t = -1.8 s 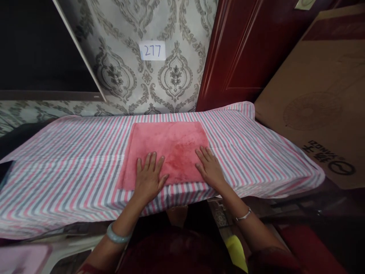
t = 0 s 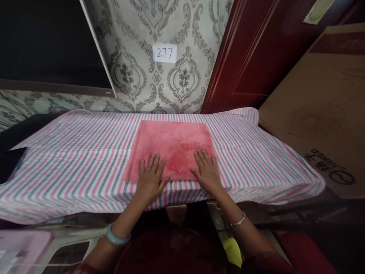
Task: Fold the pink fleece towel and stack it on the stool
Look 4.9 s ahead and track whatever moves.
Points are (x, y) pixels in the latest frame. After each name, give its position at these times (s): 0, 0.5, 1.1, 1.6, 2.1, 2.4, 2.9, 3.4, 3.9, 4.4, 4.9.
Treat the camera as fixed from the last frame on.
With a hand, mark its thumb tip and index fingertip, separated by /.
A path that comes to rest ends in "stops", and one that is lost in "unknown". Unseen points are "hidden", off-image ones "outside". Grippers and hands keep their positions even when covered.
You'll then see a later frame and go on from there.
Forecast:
pink fleece towel: (173, 151) (173, 151) (173, 151) (172, 151) (172, 152) (172, 151) (180, 128) (181, 146) (176, 148) stops
left hand: (167, 176)/(166, 160) (159, 173)/(157, 159) (135, 176)/(142, 160) (134, 172)/(129, 150) (129, 165)/(133, 147) (133, 157)/(138, 145) (133, 129)/(133, 124) (145, 125)/(142, 129) (150, 138)/(146, 135) (150, 140)/(144, 134) (181, 160)/(178, 147)
right hand: (191, 168)/(194, 153) (202, 168)/(204, 155) (208, 177)/(208, 159) (212, 175)/(215, 156) (216, 173)/(212, 153) (213, 168)/(207, 155) (235, 126)/(232, 129) (218, 112)/(220, 118) (206, 138)/(207, 134) (208, 137)/(208, 132) (179, 148)/(174, 139)

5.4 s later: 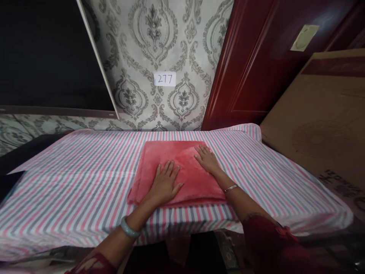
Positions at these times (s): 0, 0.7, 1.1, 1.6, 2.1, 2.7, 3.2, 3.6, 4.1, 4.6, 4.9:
left hand: (181, 183)/(179, 167) (181, 164)/(181, 153) (180, 166)/(178, 154) (159, 157)/(155, 148) (178, 179)/(174, 165) (177, 180)/(175, 166) (180, 179)/(179, 165) (181, 183)/(180, 170) (159, 174)/(154, 162) (156, 174)/(152, 163) (155, 177)/(152, 164)
right hand: (195, 156)/(195, 148) (179, 164)/(177, 154) (179, 166)/(177, 156) (178, 165)/(177, 155) (178, 179)/(175, 166) (198, 169)/(200, 159) (192, 172)/(191, 162) (184, 181)/(182, 169) (184, 182)/(183, 169) (200, 181)/(199, 169) (203, 184)/(202, 172)

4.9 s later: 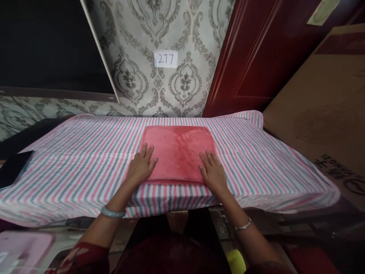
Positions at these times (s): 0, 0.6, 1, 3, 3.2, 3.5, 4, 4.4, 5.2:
left hand: (156, 159)/(152, 147) (153, 157)/(150, 148) (146, 160)/(139, 150) unknown
right hand: (200, 165)/(200, 155) (201, 167)/(200, 156) (210, 169)/(210, 157) (208, 121)/(206, 125) (208, 125)/(204, 130) (208, 139)/(203, 136) (214, 134)/(212, 131) (218, 154)/(214, 156) (219, 166)/(217, 163)

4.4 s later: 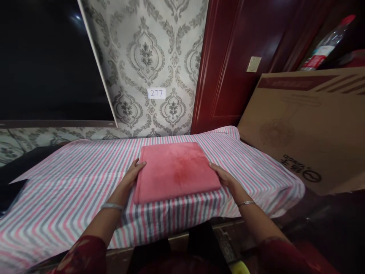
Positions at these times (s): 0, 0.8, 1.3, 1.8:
left hand: (147, 160)/(139, 158) (144, 166)/(145, 167) (145, 168)/(143, 174) (145, 169)/(143, 176)
right hand: (207, 163)/(205, 166) (210, 173)/(208, 172) (210, 172)/(211, 177) (209, 172)/(210, 176)

